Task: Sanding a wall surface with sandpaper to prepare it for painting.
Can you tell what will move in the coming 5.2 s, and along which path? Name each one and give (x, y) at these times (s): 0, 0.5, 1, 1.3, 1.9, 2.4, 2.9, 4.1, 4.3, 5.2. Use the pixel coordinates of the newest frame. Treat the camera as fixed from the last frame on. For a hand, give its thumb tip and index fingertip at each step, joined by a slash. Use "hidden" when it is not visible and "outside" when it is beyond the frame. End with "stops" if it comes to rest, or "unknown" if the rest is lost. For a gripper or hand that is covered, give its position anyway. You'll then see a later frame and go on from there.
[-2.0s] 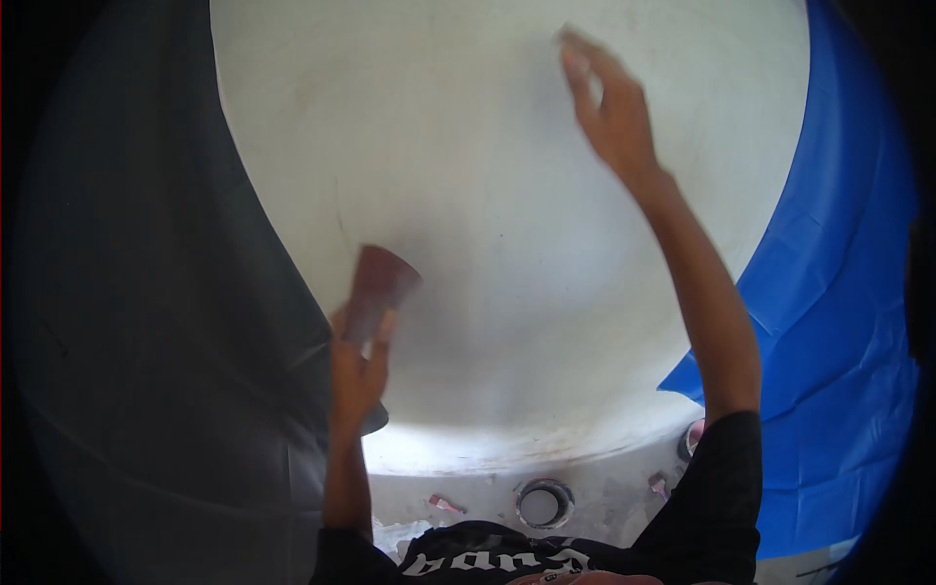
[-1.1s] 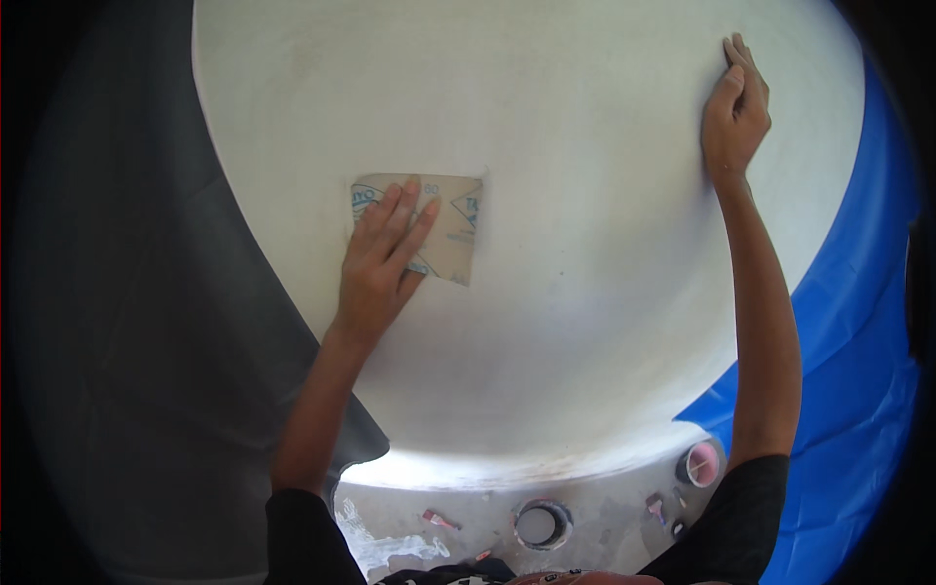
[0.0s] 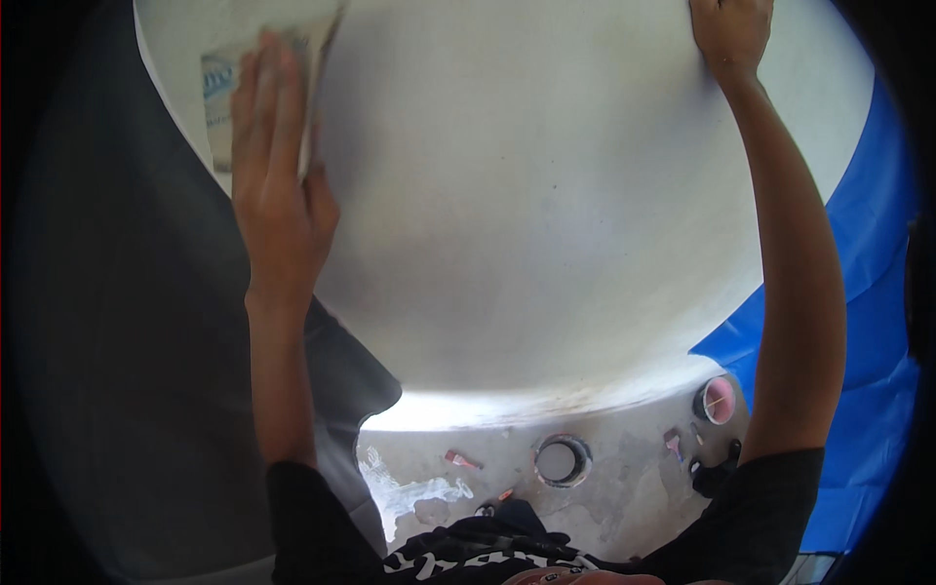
sheet of sandpaper: (266, 91) (407, 177) (369, 203) (391, 130) (496, 346) (515, 122) (583, 360) (457, 157) (510, 148) (419, 187)
left hand: (299, 137)/(299, 52) (403, 226)/(423, 154) (364, 251)/(354, 167) (393, 181)/(414, 102) (499, 374)/(504, 335) (493, 173)/(547, 112) (562, 386)/(587, 361) (451, 221)/(449, 178) (494, 196)/(526, 137) (423, 248)/(448, 198)

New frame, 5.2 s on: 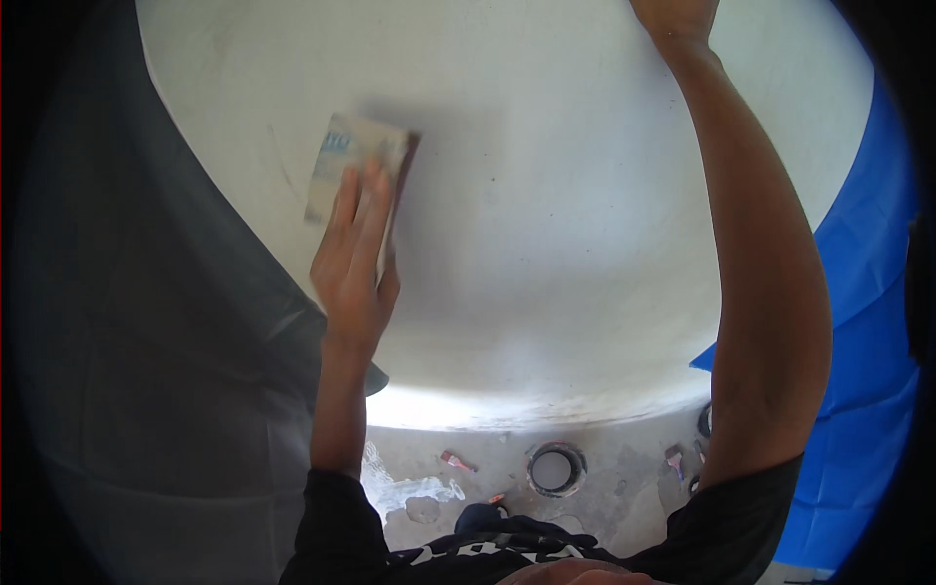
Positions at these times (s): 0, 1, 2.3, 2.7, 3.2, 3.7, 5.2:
sheet of sandpaper: (361, 173) (328, 242) hidden outside outside outside (472, 236)
left hand: (372, 229)/(381, 180) (341, 294)/(336, 256) (339, 65)/(314, 8) (340, 60)/(339, 5) (334, 58)/(329, 4) (348, 63)/(337, 10) (354, 66)/(325, 24)
right hand: outside outside outside outside outside outside (467, 277)/(429, 237)

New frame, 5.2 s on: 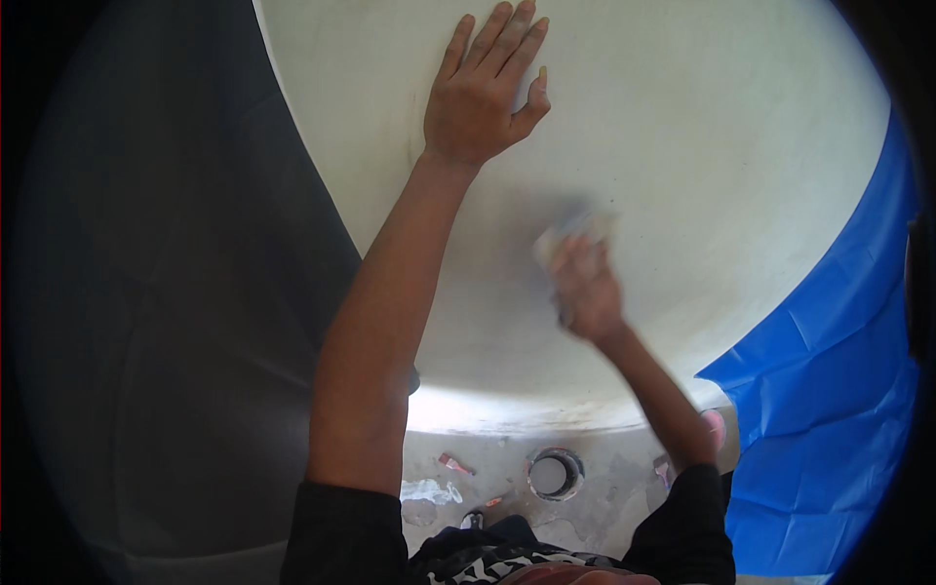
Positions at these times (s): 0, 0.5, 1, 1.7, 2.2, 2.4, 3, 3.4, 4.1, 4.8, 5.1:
sheet of sandpaper: (576, 243) hidden hidden (534, 287) (659, 100) (712, 1) (517, 327) (724, 221) (688, 55) (545, 313) (782, 129)
left hand: (533, 68)/(537, 22) (525, 71)/(524, 25) (511, 71)/(526, 24) (492, 73)/(505, 23) (497, 68)/(525, 21) (491, 64)/(521, 17) (530, 82)/(532, 25) (508, 74)/(514, 20) (521, 80)/(532, 21) (514, 125)/(529, 72) unknown

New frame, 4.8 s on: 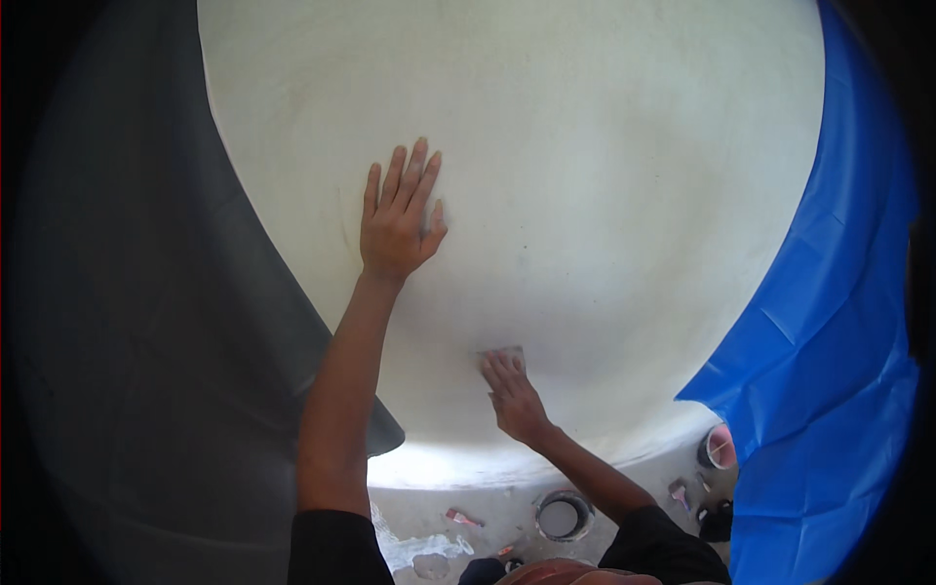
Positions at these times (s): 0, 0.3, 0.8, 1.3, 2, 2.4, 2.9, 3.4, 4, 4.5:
sheet of sandpaper: (502, 364) (663, 140) (584, 44) (526, 266) (618, 61) (519, 180) (549, 221) (546, 66) (529, 319) (529, 340)
right hand: (494, 392)/(486, 359) (628, 176)/(640, 122) (548, 61)/(550, 16) (527, 297)/(499, 264) (529, 22)/outside (503, 218)/(482, 166) (543, 269)/(514, 230) (473, 63)/(468, 33) (533, 335)/(510, 302) outside

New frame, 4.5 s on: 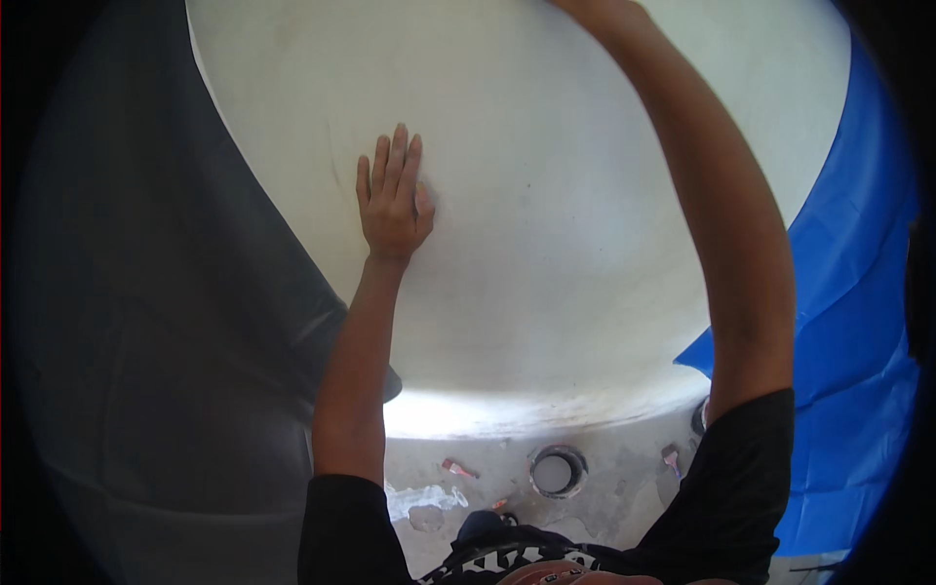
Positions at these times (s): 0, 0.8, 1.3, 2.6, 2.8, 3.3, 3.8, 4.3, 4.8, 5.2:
sheet of sandpaper: (528, 294) (527, 317) (543, 71) outside (561, 21) (500, 254) outside (533, 88) (486, 173) (482, 366)
left hand: (416, 183)/(416, 137) (419, 185)/(417, 139) (389, 171)/(362, 133) (392, 106)/(364, 63) (392, 111)/(371, 65) (382, 115)/(377, 67) (381, 117)/(379, 68) (383, 117)/(380, 67) (409, 147)/(403, 98) (427, 149)/(418, 99)
right hand: outside (528, 338)/(508, 316) (517, 111)/(505, 60) outside (535, 37)/outside (494, 277)/(484, 242) outside outside (463, 208)/(445, 164) (474, 386)/(458, 363)

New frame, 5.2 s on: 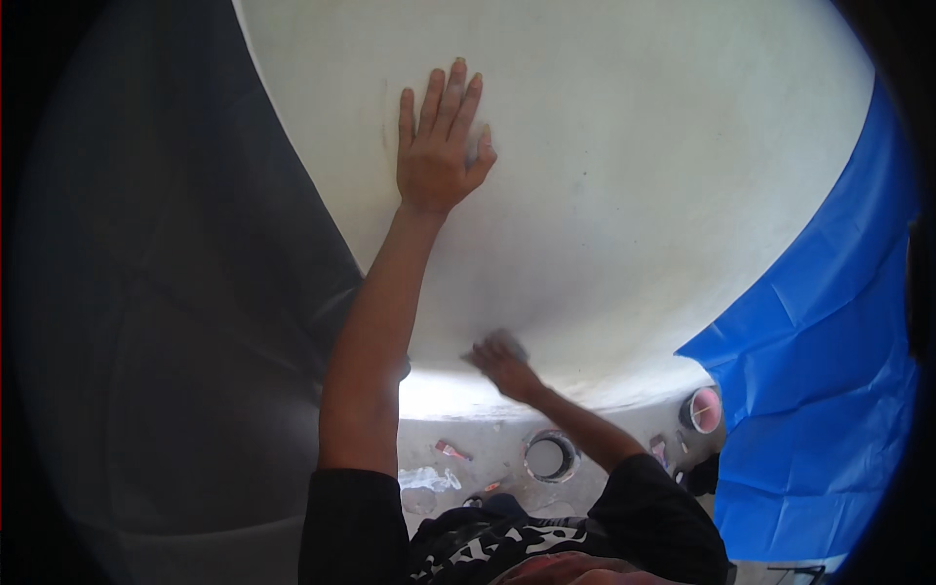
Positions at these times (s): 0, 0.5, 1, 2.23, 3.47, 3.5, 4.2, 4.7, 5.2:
sheet of sandpaper: (497, 352) (653, 55) (608, 135) outside (609, 157) (608, 158) (721, 35) (571, 184) (539, 369)
left hand: (482, 132)/(482, 81) (477, 138)/(484, 90) (491, 144)/(500, 96) (480, 145)/(489, 96) (467, 61)/(489, 18) (469, 60)/(491, 18) (472, 66)/(483, 16) (461, 64)/(479, 20) (467, 65)/(489, 22)
right hand: (488, 372)/(473, 349) (603, 62)/(620, 15) (569, 148)/(583, 104) outside (571, 176)/(572, 131) (570, 178)/(572, 132) (670, 34)/outside (542, 212)/(545, 165) (540, 382)/(526, 360)

